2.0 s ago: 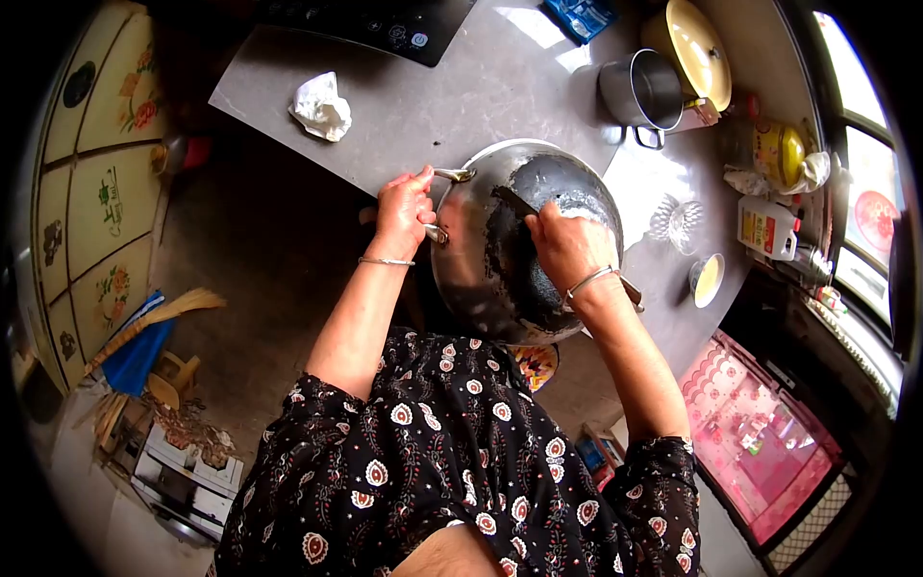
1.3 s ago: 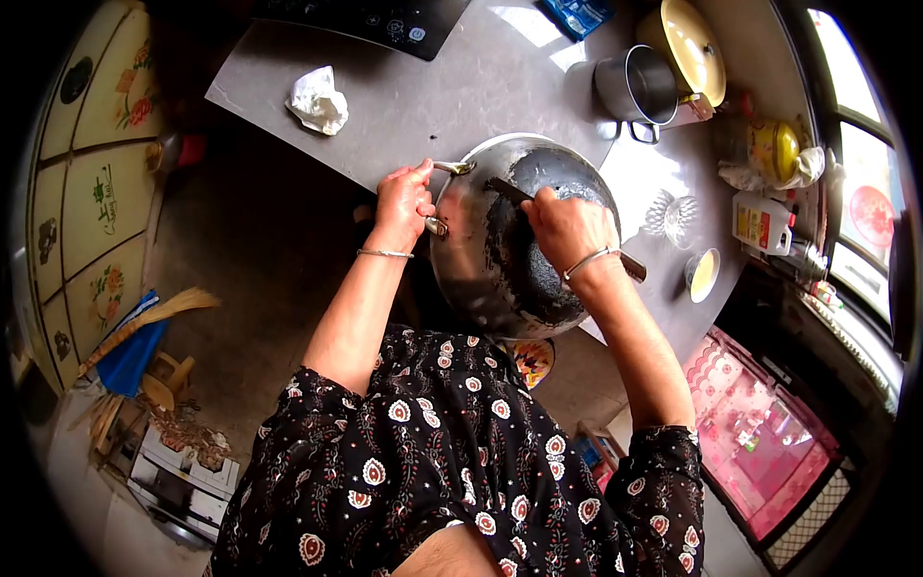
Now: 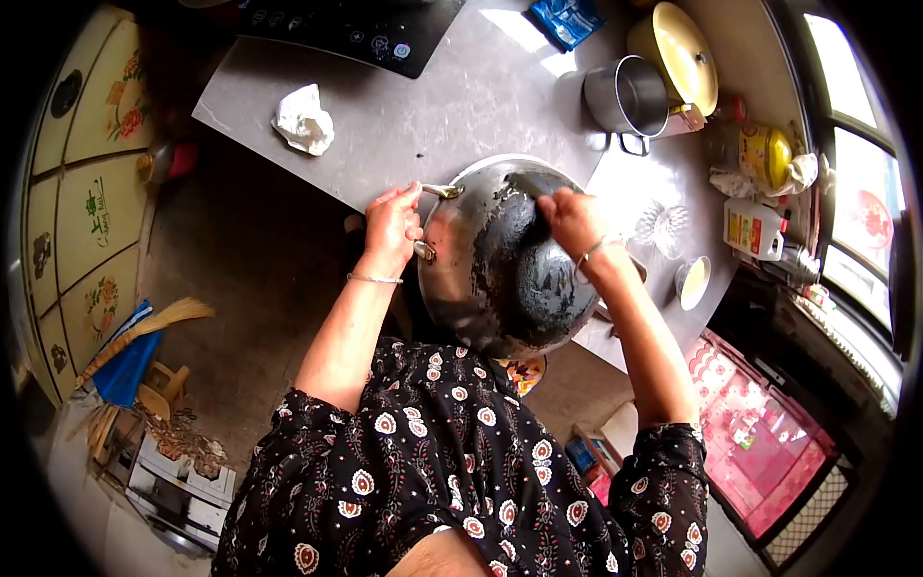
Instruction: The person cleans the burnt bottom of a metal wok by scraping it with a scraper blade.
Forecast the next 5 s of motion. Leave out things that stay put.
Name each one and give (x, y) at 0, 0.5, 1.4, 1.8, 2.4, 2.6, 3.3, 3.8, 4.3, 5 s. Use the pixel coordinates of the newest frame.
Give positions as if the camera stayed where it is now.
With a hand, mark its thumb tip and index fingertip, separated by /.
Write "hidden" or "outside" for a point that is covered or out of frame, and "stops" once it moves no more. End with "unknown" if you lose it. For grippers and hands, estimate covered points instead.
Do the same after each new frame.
scraper knife with dark blade: (534, 192) (524, 189) (507, 196) (513, 192) (541, 176) (533, 189) (536, 191) (540, 199) (550, 186) (552, 188)
right hand: (541, 199)/(557, 212) (534, 197)/(550, 210) (520, 204)/(535, 214) (527, 197)/(542, 210) (543, 187)/(558, 201) (543, 198)/(558, 212) (545, 200)/(559, 214) (553, 208)/(565, 223) (557, 196)/(566, 210) (555, 198)/(566, 213)

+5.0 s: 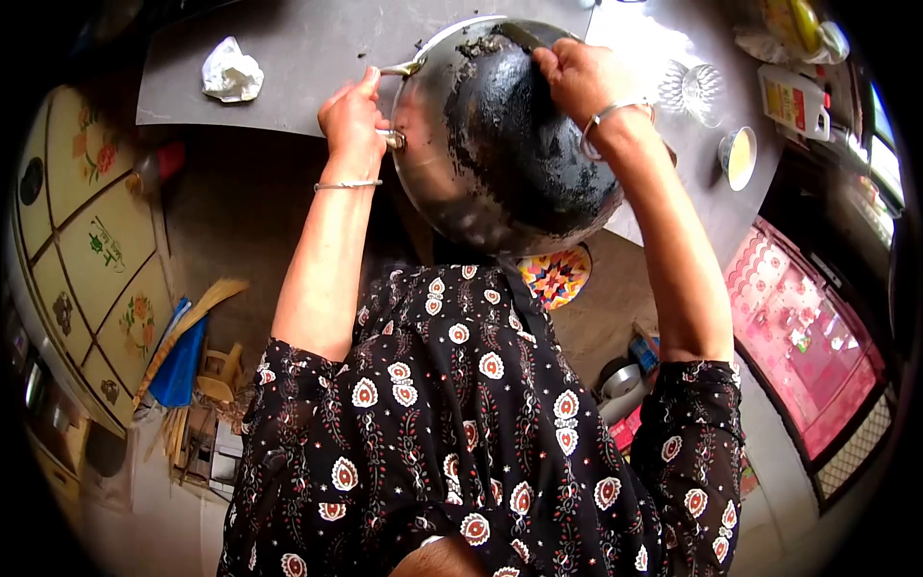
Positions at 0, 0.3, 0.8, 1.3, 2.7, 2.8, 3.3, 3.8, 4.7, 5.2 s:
scraper knife with dark blade: (525, 40) (508, 61) (517, 89) (507, 94) (486, 109) (490, 89) (451, 150) (463, 137) (485, 105) (474, 137)
left hand: (375, 67)/(365, 95) (372, 68)/(365, 92) (372, 70)/(367, 97) (373, 74)/(364, 99) (378, 80)/(371, 112) (377, 80)/(370, 113) (377, 79)/(371, 113) (377, 80)/(370, 112) stops
right hand: (532, 51)/(555, 68) (528, 72)/(552, 85) (516, 94)/(536, 99) (511, 97)/(533, 102) (501, 113)/(535, 123) (498, 113)/(531, 123) (474, 157)/(507, 155) (483, 153)/(515, 157) (499, 123)/(533, 127) (493, 144)/(527, 143)

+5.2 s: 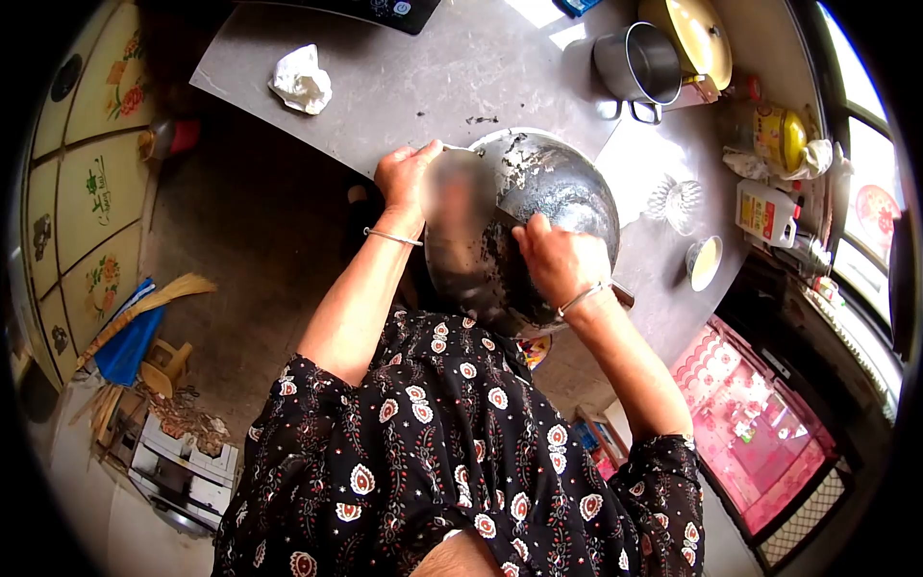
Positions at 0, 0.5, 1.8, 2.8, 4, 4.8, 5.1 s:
metal wok with burnt bottom: (518, 226) (522, 221) (522, 223) (523, 236) (525, 235) (517, 222) (470, 198)
scraper knife with dark blade: (506, 218) (496, 235) (502, 228) (535, 224) (530, 253) (519, 229) (517, 252)
left hand: (439, 137)/(423, 163) (442, 132)/(426, 157) (443, 132)/(429, 156) (444, 133)/(429, 156) (447, 131)/(429, 155) (452, 122)/(435, 140) (414, 108)/(418, 108)
right hand: (522, 227)/(545, 232) (511, 240)/(534, 245) (519, 233)/(543, 238) (545, 241)/(566, 249) (542, 269)/(562, 273) (526, 251)/(533, 254) (519, 279)/(522, 272)

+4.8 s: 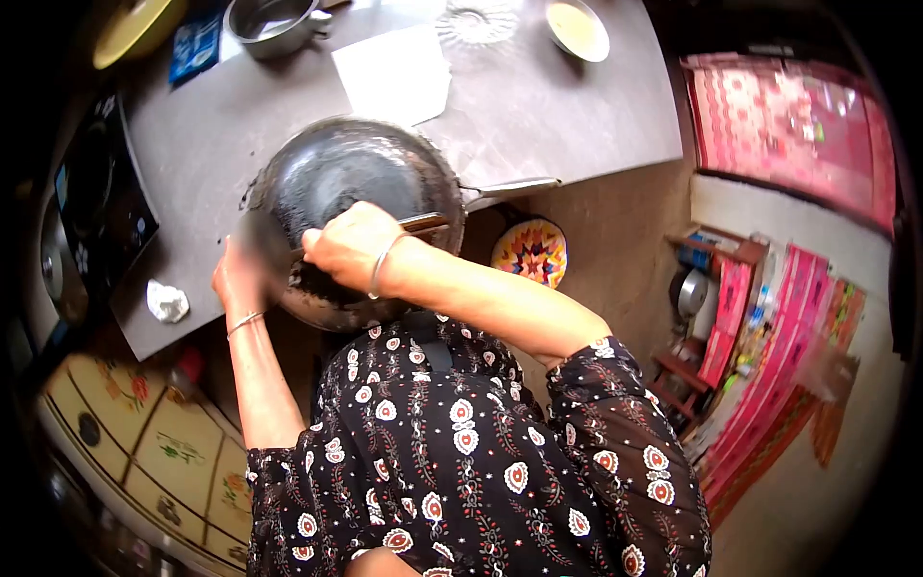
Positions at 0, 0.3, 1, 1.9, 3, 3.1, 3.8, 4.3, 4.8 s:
metal wok with burnt bottom: (358, 209) (337, 220) (324, 218) (334, 221) (329, 226) (328, 227) (331, 226) (332, 225) (339, 223)
scraper knife with dark blade: (294, 255) (307, 272) (291, 266) (310, 177) (293, 180) (286, 194) (292, 190) (299, 168) (303, 175)
left hand: (234, 226)/(240, 247) (227, 234)/(231, 228) (210, 207)/(225, 209) (219, 200)/(219, 227) (223, 192)/(219, 225) (223, 192)/(219, 223) (225, 190)/(223, 215) (226, 186)/(223, 214) (231, 184)/(228, 214)
right hand: (320, 258)/(333, 249) (341, 280)/(340, 271) (308, 280)/(325, 273) (325, 188)/(349, 184) (305, 196)/(331, 193) (300, 207)/(326, 203) (305, 202)/(332, 200) (308, 187)/(335, 187) (312, 195)/(339, 192)

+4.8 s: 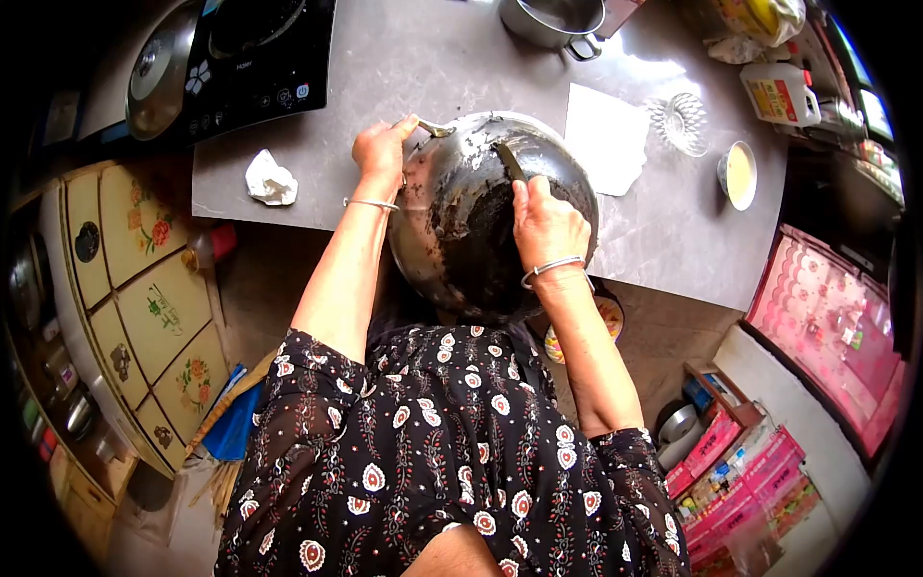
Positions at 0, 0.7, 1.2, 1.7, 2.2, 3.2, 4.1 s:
scraper knife with dark blade: (512, 164) (499, 168) (500, 167) (488, 169) (443, 221) (473, 209) (476, 206)
right hand: (513, 187)/(533, 200) (508, 186)/(529, 199) (515, 181)/(535, 192) (493, 190)/(515, 198) (460, 228)/(485, 233) (484, 221)/(510, 226) (486, 226)/(512, 231)

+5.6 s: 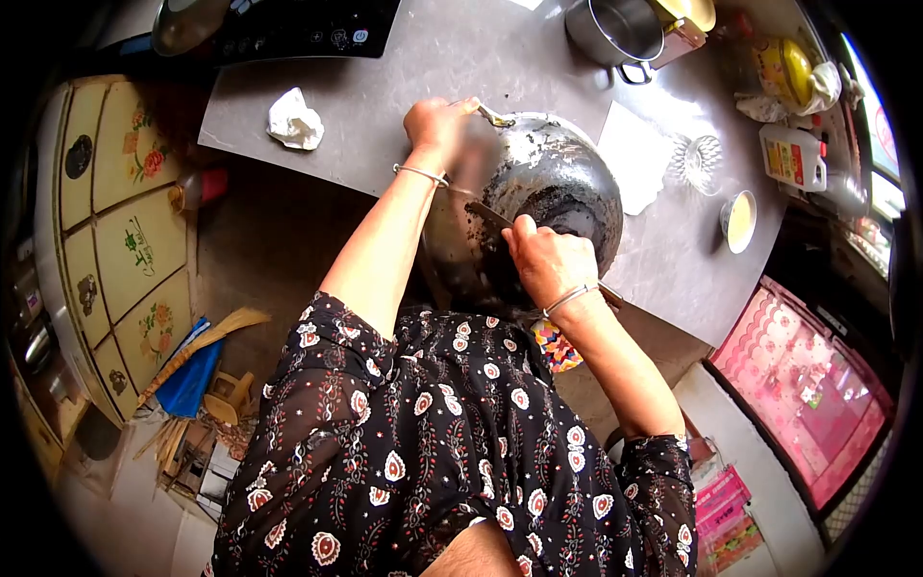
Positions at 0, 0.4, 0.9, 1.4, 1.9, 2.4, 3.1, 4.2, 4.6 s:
scraper knife with dark blade: (493, 218) (489, 239) (508, 209) (509, 219) (528, 185) (524, 191) (534, 187) (530, 167) (548, 152)
left hand: (475, 102)/(455, 124) (475, 103)/(460, 120) (475, 105)/(460, 123) (478, 104)/(461, 124) (480, 103)/(460, 126) (481, 104)/(460, 126) (491, 98)/(469, 114) (510, 92)/(480, 106) (506, 79)/(484, 87)
right hand: (509, 233)/(531, 239) (505, 245)/(529, 250) (521, 226)/(543, 232) (523, 233)/(546, 238) (537, 203)/(559, 212) (537, 208)/(559, 217) (544, 205)/(565, 217) (542, 183)/(562, 197) (559, 170)/(577, 185)

